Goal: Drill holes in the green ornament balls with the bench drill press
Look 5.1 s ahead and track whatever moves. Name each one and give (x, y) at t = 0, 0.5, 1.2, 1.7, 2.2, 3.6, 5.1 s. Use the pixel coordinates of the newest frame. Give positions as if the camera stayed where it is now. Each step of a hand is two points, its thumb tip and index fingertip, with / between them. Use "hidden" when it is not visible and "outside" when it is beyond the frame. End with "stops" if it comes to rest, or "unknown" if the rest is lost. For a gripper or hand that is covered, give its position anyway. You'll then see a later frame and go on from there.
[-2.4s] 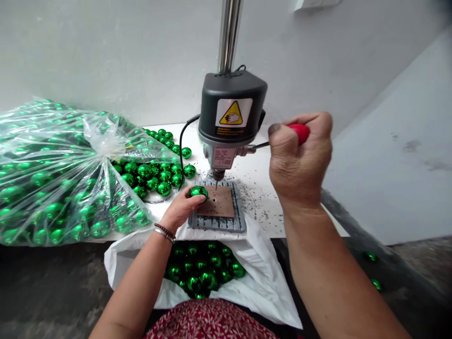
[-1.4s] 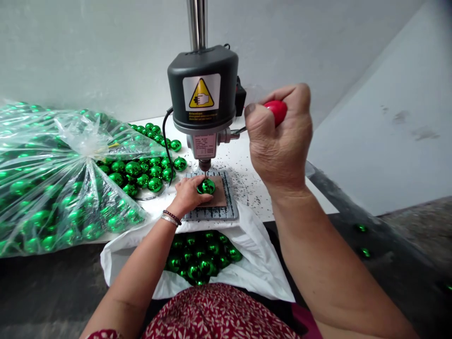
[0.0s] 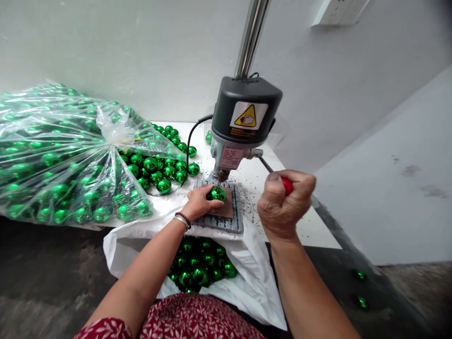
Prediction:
green ornament ball: (164, 186) (164, 186) (169, 184) (200, 191) (212, 193) (218, 194) hidden
drill press lever with red knob: (285, 186) (306, 133) (307, 140) (306, 141) (306, 144) (291, 178) (309, 139)
left hand: (223, 204)/(220, 192) (221, 210)/(221, 195) (172, 191)/(167, 179) (206, 196)/(202, 184) (217, 193)/(214, 187) (221, 202)/(217, 188) (167, 187)/(161, 180)
right hand: (271, 177)/(273, 179) (287, 126)/(295, 133) (286, 131)/(293, 135) (287, 133)/(293, 137) (286, 133)/(295, 138) (278, 168)/(279, 173) (287, 134)/(296, 135)

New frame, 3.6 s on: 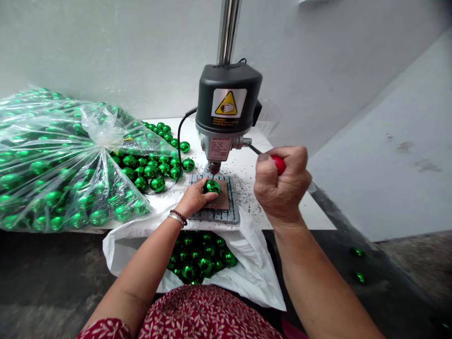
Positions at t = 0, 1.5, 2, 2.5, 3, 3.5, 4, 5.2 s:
green ornament ball: (157, 185) (155, 183) (165, 180) (172, 175) (199, 182) (206, 184) (213, 188) (210, 188)
drill press lever with red knob: (277, 165) (292, 123) (291, 129) (291, 130) (290, 130) (290, 131) (289, 133) (272, 174)
left hand: (216, 195)/(212, 181) (161, 185)/(155, 179) (172, 180)/(162, 176) (168, 169)/(174, 171) (204, 185)/(199, 177) (210, 191)/(205, 178) (216, 197)/(214, 181) (216, 196)/(212, 184)
right hand: (264, 156)/(266, 161) (271, 120)/(279, 120) (272, 122)/(279, 124) (269, 123)/(278, 125) (269, 123)/(277, 125) (268, 123)/(279, 127) (270, 126)/(277, 129) (259, 167)/(260, 169)

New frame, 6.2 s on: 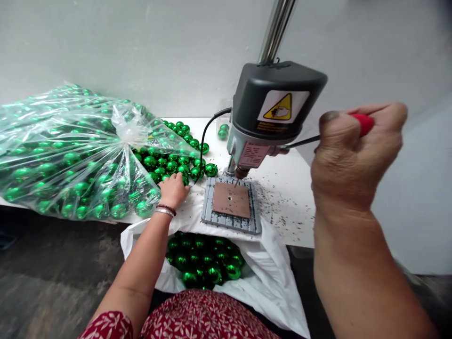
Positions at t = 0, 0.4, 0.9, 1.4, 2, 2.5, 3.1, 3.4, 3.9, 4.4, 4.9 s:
green ornament ball: (183, 180) (184, 182) (204, 189) (224, 189) (229, 192) (228, 189) (230, 190) (233, 193) stops
drill press lever with red knob: (361, 124) (362, 124) (359, 133) (361, 132) (360, 134) (362, 133) (363, 133) (361, 133) (347, 160) (330, 181) (312, 197)
left hand: (186, 185)/(182, 176) (187, 183)/(180, 175) (207, 188)/(206, 178) (229, 196)/(225, 179) (235, 199)/(234, 182) (233, 195)/(229, 181) (235, 197)/(233, 186) (238, 203)/(235, 184) (238, 202)/(233, 183) (238, 202)/(234, 184) (238, 203)/(235, 186)
right hand: (331, 113)/(330, 117) (332, 107)/(330, 120) (332, 118)/(333, 127) (339, 115)/(340, 128) (339, 117)/(340, 129) (339, 117)/(340, 130) (345, 118)/(344, 133) (337, 120)/(342, 131) (321, 148)/(331, 157) (313, 169)/(311, 174) (299, 182)/(301, 182)

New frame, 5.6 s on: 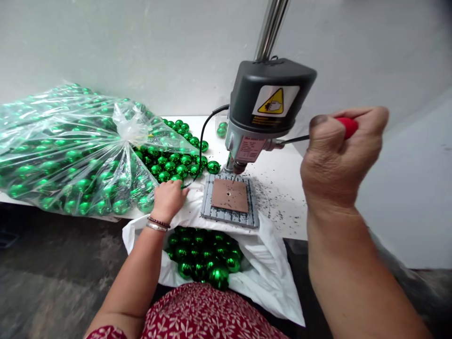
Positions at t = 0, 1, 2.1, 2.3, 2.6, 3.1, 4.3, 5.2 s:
green ornament ball: hidden (223, 184) (231, 188) (232, 189) (232, 188) (232, 189) (228, 196) hidden
drill press lever with red knob: (345, 127) (345, 127) (345, 127) (344, 137) (336, 152) (325, 168) (347, 119) (351, 120)
left hand: (190, 190)/(185, 189) (229, 185)/(221, 179) (236, 197)/(231, 178) (236, 198)/(233, 180) (236, 198)/(232, 180) (237, 198)/(233, 179) (232, 208)/(232, 188) (222, 170)/(219, 164)
right hand: (321, 118)/(329, 123) (321, 113)/(332, 121) (321, 119)/(331, 125) (321, 126)/(329, 131) (315, 141)/(322, 146) (307, 157)/(310, 161) (326, 107)/(330, 116) (326, 110)/(332, 117)

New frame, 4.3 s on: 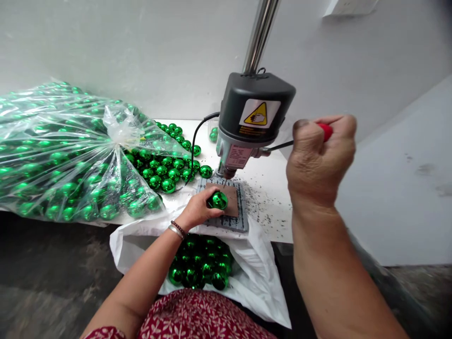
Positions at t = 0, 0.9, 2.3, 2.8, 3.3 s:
green ornament ball: (206, 171) (210, 171) (213, 192) (220, 193) (222, 193)
drill press lever with red knob: (322, 132) (324, 133) (324, 135) (324, 136) (321, 149)
left hand: (222, 212)/(222, 192) (213, 174)/(211, 168) (216, 200)/(214, 185) (221, 203)/(223, 187) (226, 203)/(225, 189)
right hand: (304, 120)/(308, 129) (304, 124)/(309, 130) (304, 121)/(309, 132) (307, 122)/(308, 133) (304, 139)/(308, 144)

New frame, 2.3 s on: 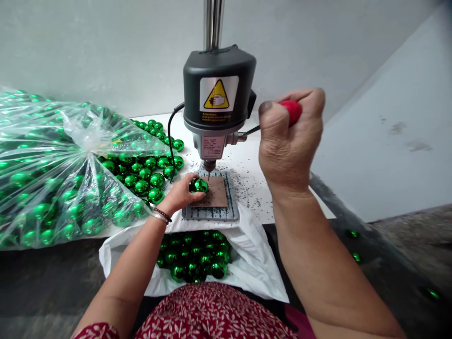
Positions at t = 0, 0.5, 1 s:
drill press lever with red knob: (290, 112) (289, 113) (289, 127)
left hand: (203, 195)/(200, 179) (209, 197)/(210, 180) (213, 196)/(212, 181)
right hand: (267, 99)/(276, 110) (269, 99)/(275, 112) (270, 120)/(276, 124)

